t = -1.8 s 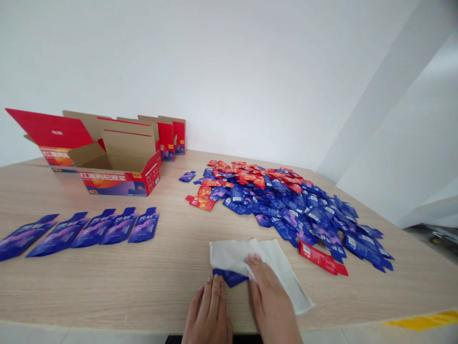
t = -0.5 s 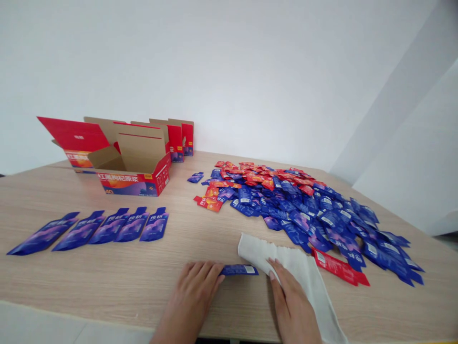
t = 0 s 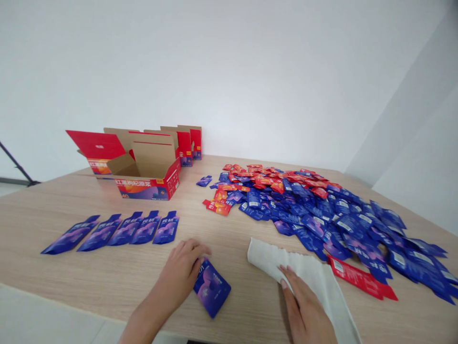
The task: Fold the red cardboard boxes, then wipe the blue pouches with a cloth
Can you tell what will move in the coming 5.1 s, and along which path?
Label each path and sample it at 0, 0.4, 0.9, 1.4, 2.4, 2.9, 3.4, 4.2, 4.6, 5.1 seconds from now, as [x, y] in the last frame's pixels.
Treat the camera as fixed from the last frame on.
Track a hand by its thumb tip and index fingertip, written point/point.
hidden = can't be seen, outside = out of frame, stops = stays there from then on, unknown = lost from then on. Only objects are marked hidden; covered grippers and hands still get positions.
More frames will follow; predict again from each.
white cloth: [304, 279] [303, 277] [301, 272] [301, 272] [308, 288] [308, 288] [308, 288] [308, 288] [306, 283] [298, 274]
blue pouch: [211, 288] [211, 277] [197, 236] [186, 226] stops
blue pouch: hidden hidden hidden hidden hidden [401, 262] [404, 259] [237, 270] [233, 274] [245, 279]
left hand: [199, 257]/[210, 256] [222, 303]/[219, 274] [184, 261]/[202, 238] [183, 243]/[192, 227] [223, 273]/[232, 255] [223, 274]/[234, 259] [224, 274]/[236, 261] [234, 265]/[236, 259] [228, 260]/[236, 250] [230, 268]/[237, 256]

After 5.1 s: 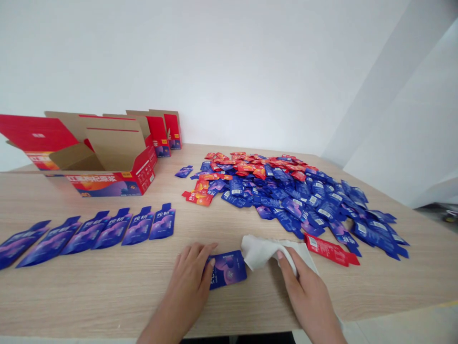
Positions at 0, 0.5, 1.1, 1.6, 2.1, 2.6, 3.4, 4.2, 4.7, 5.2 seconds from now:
white cloth: [278, 256] [271, 257] [241, 270] [278, 267] [235, 266] [259, 260] [230, 265] [250, 257] [242, 264] [232, 262]
blue pouch: [226, 269] [223, 270] [197, 272] [220, 269] [220, 269] [220, 269] hidden [214, 273] [198, 271] hidden
left hand: [210, 260]/[218, 247] [209, 304]/[216, 274] [200, 312]/[210, 285] [200, 308]/[210, 276] [197, 314]/[209, 286] [197, 312]/[207, 280] [195, 316]/[211, 283] [196, 314]/[208, 281] stops
right hand: [280, 253]/[273, 248] [281, 251]/[274, 237] [229, 309]/[201, 274] [241, 268]/[236, 248] [202, 287]/[197, 266] [234, 264]/[227, 244] [203, 282]/[195, 262] [230, 274]/[220, 257] [221, 284]/[206, 264] [211, 282]/[199, 264]

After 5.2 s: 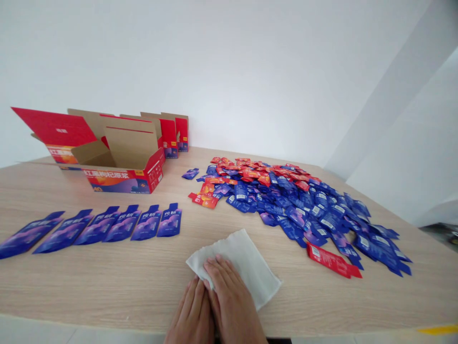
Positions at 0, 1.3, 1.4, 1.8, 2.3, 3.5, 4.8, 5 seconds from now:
white cloth: [236, 265] [285, 263] [288, 266] [282, 264] [288, 262] [281, 254] [283, 258] [271, 260]
left hand: [200, 315]/[213, 285] [207, 312]/[214, 281] [205, 312]/[214, 280] [200, 311]/[214, 282] [215, 265]/[217, 256] [209, 304]/[217, 275] [219, 304]/[216, 276] [218, 304]/[216, 277]
right hand: [215, 283]/[204, 265] [259, 259]/[253, 246] [258, 256]/[252, 243] [254, 263]/[247, 249] [270, 254]/[264, 245] [257, 256]/[253, 245] [260, 259]/[254, 246] [247, 262]/[240, 243]

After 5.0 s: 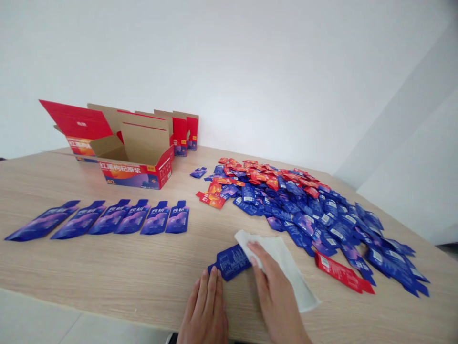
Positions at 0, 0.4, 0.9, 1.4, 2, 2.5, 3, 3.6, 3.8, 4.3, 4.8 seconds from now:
white cloth: [279, 265] [296, 266] [286, 263] [273, 258] [287, 260] [274, 246] [248, 263] [257, 252] [288, 256] stops
blue pouch: [233, 262] [235, 260] [235, 259] [234, 261] [236, 258] [235, 258] [230, 263] [223, 269] [234, 259] [232, 247] [233, 251]
left hand: [222, 304]/[221, 277] [222, 304]/[222, 274] [220, 304]/[223, 273] [219, 303]/[221, 275] [221, 302]/[223, 273] [221, 303]/[222, 273] [222, 305]/[221, 279] [211, 306]/[222, 276] [215, 296]/[222, 271] [217, 261]/[220, 254] [228, 269]/[223, 244]
right hand: [254, 265]/[247, 245] [271, 262]/[264, 248] [266, 266]/[256, 248] [255, 261]/[246, 246] [262, 255]/[254, 243] [281, 243]/[276, 228] [226, 274]/[212, 260] [249, 268]/[231, 251] [275, 257]/[265, 245] [273, 259]/[263, 248] [272, 260]/[262, 248]

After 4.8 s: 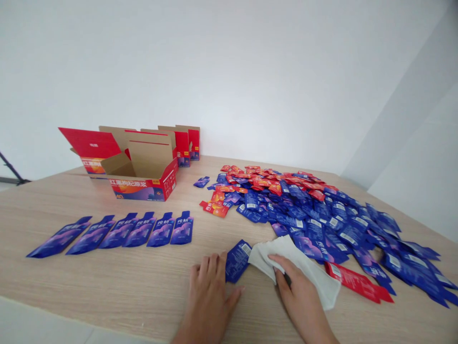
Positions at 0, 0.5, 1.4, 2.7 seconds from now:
blue pouch: [238, 261] [232, 246] [225, 245] [202, 229]
left hand: [234, 280]/[227, 254] [206, 257]/[218, 247] [226, 266]/[231, 248] [196, 247]/[205, 230]

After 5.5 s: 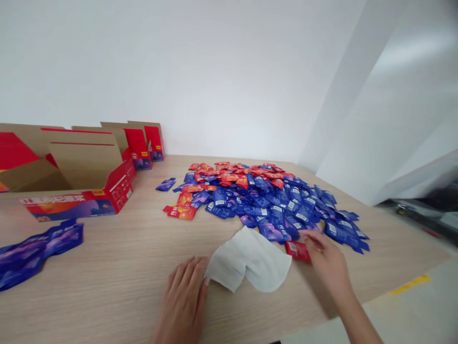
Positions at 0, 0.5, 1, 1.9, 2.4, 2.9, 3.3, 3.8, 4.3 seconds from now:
white cloth: [249, 260] [249, 260] [249, 260] [257, 252] [255, 250] [250, 253] [255, 248] [252, 248] [209, 268]
blue pouch: hidden [321, 232] [300, 238] [227, 287] [228, 274] [215, 269] [215, 271] [216, 269] hidden
left hand: [205, 282]/[212, 260] [206, 280]/[211, 266] [205, 274]/[210, 269] [185, 262]/[189, 272] [223, 291]/[222, 261] [204, 303]/[223, 267] [210, 299]/[210, 268] [210, 307]/[208, 277] [207, 314]/[210, 286]
right hand: [308, 236]/[300, 233] [316, 235]/[319, 238] [312, 240]/[307, 234] [242, 265]/[240, 246] [253, 259]/[244, 248] [250, 268]/[248, 251] [260, 254]/[259, 243] [254, 250]/[255, 239] [221, 285]/[206, 262]

